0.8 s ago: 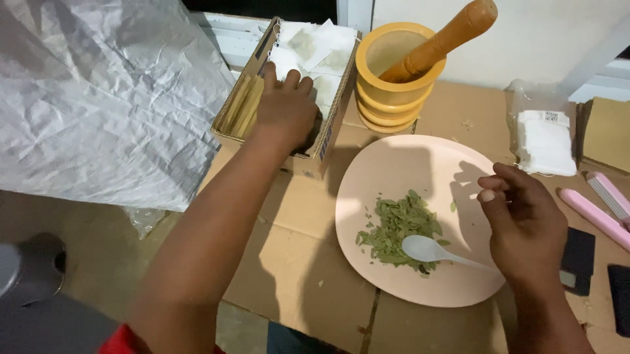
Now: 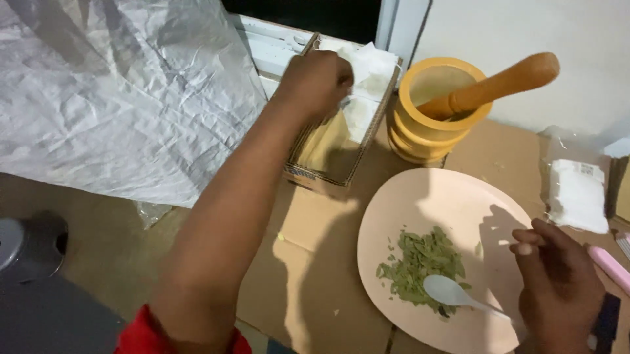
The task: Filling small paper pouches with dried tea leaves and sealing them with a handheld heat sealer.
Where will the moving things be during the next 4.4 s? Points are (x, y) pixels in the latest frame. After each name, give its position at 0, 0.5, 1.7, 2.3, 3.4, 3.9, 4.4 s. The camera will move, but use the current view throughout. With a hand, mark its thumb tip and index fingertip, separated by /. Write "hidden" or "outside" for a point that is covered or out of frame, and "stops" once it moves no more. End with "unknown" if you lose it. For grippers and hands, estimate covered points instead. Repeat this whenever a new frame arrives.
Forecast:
small white paper tea pouch: hidden hidden hidden hidden (483, 212) (515, 249) (506, 249)
left hand: (343, 87)/(345, 88) (343, 100)/(348, 101) (353, 56)/(345, 55) (336, 68)/(342, 60) (473, 219)/(469, 201) (482, 239)/(486, 228) (480, 239)/(487, 231)
right hand: (523, 241)/(538, 223) (531, 241)/(544, 225) (548, 239)/(565, 225) (553, 241)/(574, 224) (543, 260)/(561, 239) (546, 253)/(547, 251) (541, 252)/(536, 253)

